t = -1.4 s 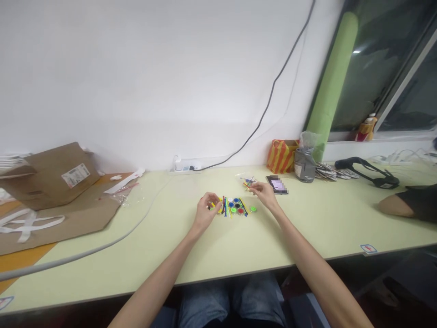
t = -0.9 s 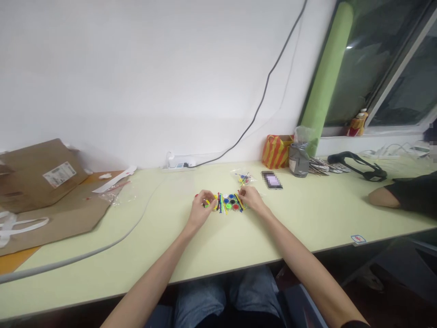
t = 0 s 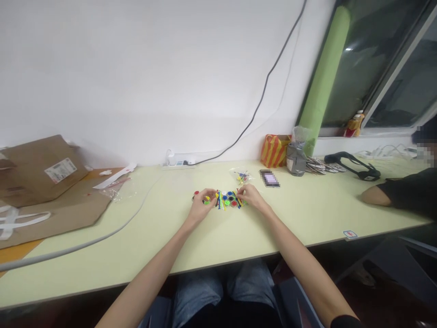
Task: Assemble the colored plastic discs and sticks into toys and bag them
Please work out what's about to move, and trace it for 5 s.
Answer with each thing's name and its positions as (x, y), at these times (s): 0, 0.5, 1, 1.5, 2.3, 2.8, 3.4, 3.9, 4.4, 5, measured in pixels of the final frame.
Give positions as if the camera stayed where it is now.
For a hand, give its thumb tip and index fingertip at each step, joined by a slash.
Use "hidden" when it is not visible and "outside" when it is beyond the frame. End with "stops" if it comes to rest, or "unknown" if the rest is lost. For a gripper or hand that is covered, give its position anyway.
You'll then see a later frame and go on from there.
yellow plastic stick: (238, 195) (238, 194) (223, 195) (218, 191) (219, 195) (219, 198) (221, 201) (221, 203) (222, 204) (217, 196)
left hand: (216, 199)/(217, 194) (217, 199)/(217, 194) (219, 199)/(214, 195) (219, 200)/(216, 196) (219, 199)/(218, 196) (219, 202)/(219, 197) (218, 203)/(219, 200) (219, 205)/(219, 201) (219, 206)/(220, 203) (221, 203)/(219, 198)
right hand: (237, 196)/(238, 198) (238, 196)/(239, 200) (221, 189)/(222, 193) (220, 196)/(219, 195) (222, 197)/(222, 196) (222, 199)/(222, 197) (221, 200)/(221, 201) (221, 203)/(222, 202) (221, 206)/(223, 205) (219, 199)/(219, 198)

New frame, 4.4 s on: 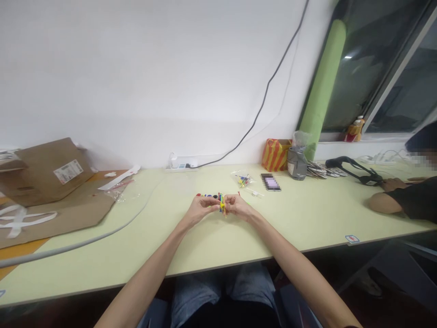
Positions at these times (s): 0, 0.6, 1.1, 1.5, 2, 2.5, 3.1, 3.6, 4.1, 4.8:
yellow plastic disc: (223, 204) (219, 199) (241, 199) (254, 199) stops
yellow plastic stick: (223, 206) (219, 197) (240, 198) (253, 198) (252, 196) stops
green plastic disc: hidden hidden (247, 204) (247, 204) (236, 200) (224, 196) (212, 197) stops
red plastic stick: hidden hidden (240, 198) (240, 198) (240, 198) (240, 198) (240, 198) (240, 198) (240, 199) (232, 188)
left hand: (221, 208)/(221, 205) (223, 205)/(220, 200) (212, 193)/(216, 191) (211, 192)/(214, 190) (219, 198)/(222, 196) (224, 201)/(224, 194) (218, 200)/(215, 193) stops
right hand: (222, 208)/(224, 207) (220, 201)/(221, 200) (253, 197)/(252, 198) (246, 201)/(246, 203) (244, 200)/(245, 203) (221, 193)/(221, 196) (241, 191)/(240, 193) (242, 200)/(240, 201) (243, 199)/(241, 200) (235, 194)/(234, 195)

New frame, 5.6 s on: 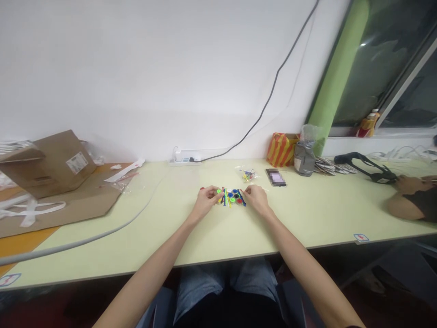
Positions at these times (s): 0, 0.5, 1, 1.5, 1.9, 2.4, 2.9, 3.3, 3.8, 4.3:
green plastic disc: (219, 191) (220, 192) (220, 193) (220, 193) (222, 196) (224, 194) (232, 200) (234, 199) (223, 195) (258, 189)
green plastic stick: hidden (241, 194) (242, 190) (240, 186) (227, 196) (229, 194) (228, 197) (228, 196) (221, 194) (257, 189)
left hand: (225, 193)/(222, 194) (227, 196)/(223, 194) (226, 196)/(223, 193) (226, 196)/(223, 194) (229, 200)/(223, 200) (230, 196)/(228, 199) (229, 196)/(230, 201) (230, 199)/(230, 203) (228, 198)/(226, 197) (222, 196)/(226, 187)
right hand: (246, 193)/(246, 196) (242, 194)/(241, 196) (243, 191)/(241, 193) (241, 185)/(241, 187) (224, 197)/(225, 197) (229, 194)/(225, 195) (227, 198)/(227, 199) (227, 198)/(226, 197) (224, 197)/(225, 197) (254, 191)/(255, 191)

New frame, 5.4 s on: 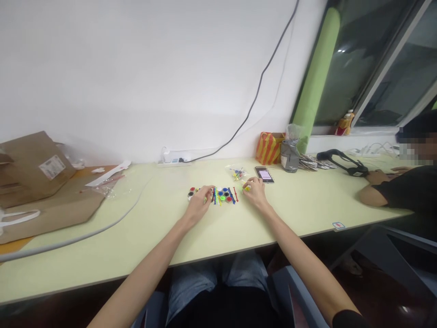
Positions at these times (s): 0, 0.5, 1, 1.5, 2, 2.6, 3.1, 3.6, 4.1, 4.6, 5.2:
blue plastic disc: (225, 190) (225, 190) (225, 190) (225, 185) (226, 182) (210, 188) (205, 188) (207, 189) (205, 189) (203, 191) (208, 193)
blue plastic stick: (231, 195) (231, 195) (231, 195) (231, 195) (231, 195) (231, 195) (231, 195) (231, 195) (226, 183) (211, 184) (209, 186)
left hand: (210, 195)/(216, 189) (210, 195)/(217, 191) (211, 196)/(217, 193) (210, 196)/(217, 194) (212, 195)/(217, 189) (214, 192)/(212, 186) (211, 191)/(210, 187) (212, 192)/(211, 187) (211, 192)/(209, 189) (207, 192)/(206, 192) (214, 195)/(210, 199)
right hand: (245, 190)/(243, 190) (245, 190)/(243, 189) (234, 192)/(232, 193) (223, 188)/(224, 188) (224, 182)/(224, 184) (217, 185)/(216, 187) (232, 195)/(229, 195) (231, 194)/(230, 195) (228, 183)/(227, 184) (213, 187)/(212, 188) (215, 189)/(213, 186)

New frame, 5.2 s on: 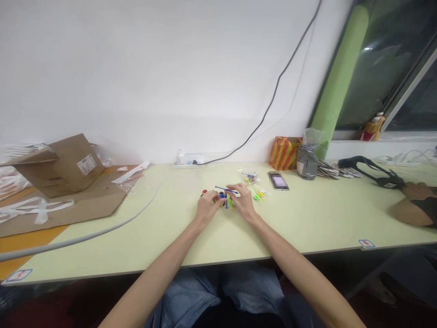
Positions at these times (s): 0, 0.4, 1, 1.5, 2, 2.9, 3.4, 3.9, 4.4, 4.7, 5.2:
blue plastic disc: (221, 195) (223, 193) (222, 192) (224, 191) (221, 189) (224, 188) (223, 189) (258, 179) (264, 186) stops
blue plastic stick: (222, 189) (221, 192) (220, 192) (222, 190) (217, 189) (224, 191) (224, 192) (257, 176) (262, 184) (265, 189) (265, 189)
left hand: (226, 198)/(222, 201) (228, 197)/(225, 204) (227, 196)/(225, 203) (229, 194)/(228, 199) (224, 194)/(222, 193) (225, 194)/(226, 188) (224, 195)/(227, 188) (214, 192)/(218, 180) (215, 194)/(221, 184) (215, 195)/(222, 184) (217, 197)/(224, 188)
right hand: (228, 191)/(225, 189) (227, 193)/(223, 192) (228, 193)/(222, 192) (227, 194)/(225, 193) (232, 191)/(222, 183) (225, 192)/(224, 193) (225, 193)/(223, 194) (260, 179)/(258, 180) (266, 187)/(264, 188) (266, 181)/(263, 182) (238, 197)/(237, 199)

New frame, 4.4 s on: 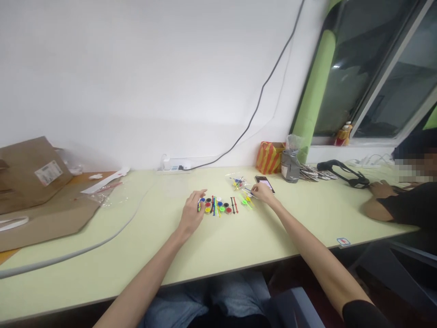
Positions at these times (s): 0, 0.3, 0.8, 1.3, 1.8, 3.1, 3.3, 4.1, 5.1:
black plastic disc: (226, 204) (226, 204) (226, 204) (215, 197) (208, 201) (211, 201) stops
black plastic stick: (232, 205) (232, 205) (232, 205) (232, 205) (232, 205) (225, 193) (224, 195) (213, 198) (209, 199)
left hand: (202, 203)/(208, 191) (202, 203)/(209, 192) (204, 205)/(211, 196) (213, 201)/(213, 193) (213, 205)/(210, 209) (214, 207)/(211, 209) (214, 206)/(211, 209) (217, 208)/(215, 211) (217, 205)/(215, 213)
right hand: (254, 192)/(252, 194) (254, 186)/(251, 188) (226, 205)/(225, 206) (216, 195)/(216, 196) (234, 200)/(234, 201) (226, 195)/(226, 194) (226, 197)/(224, 193) (215, 202)/(219, 203) (216, 206)/(215, 204)

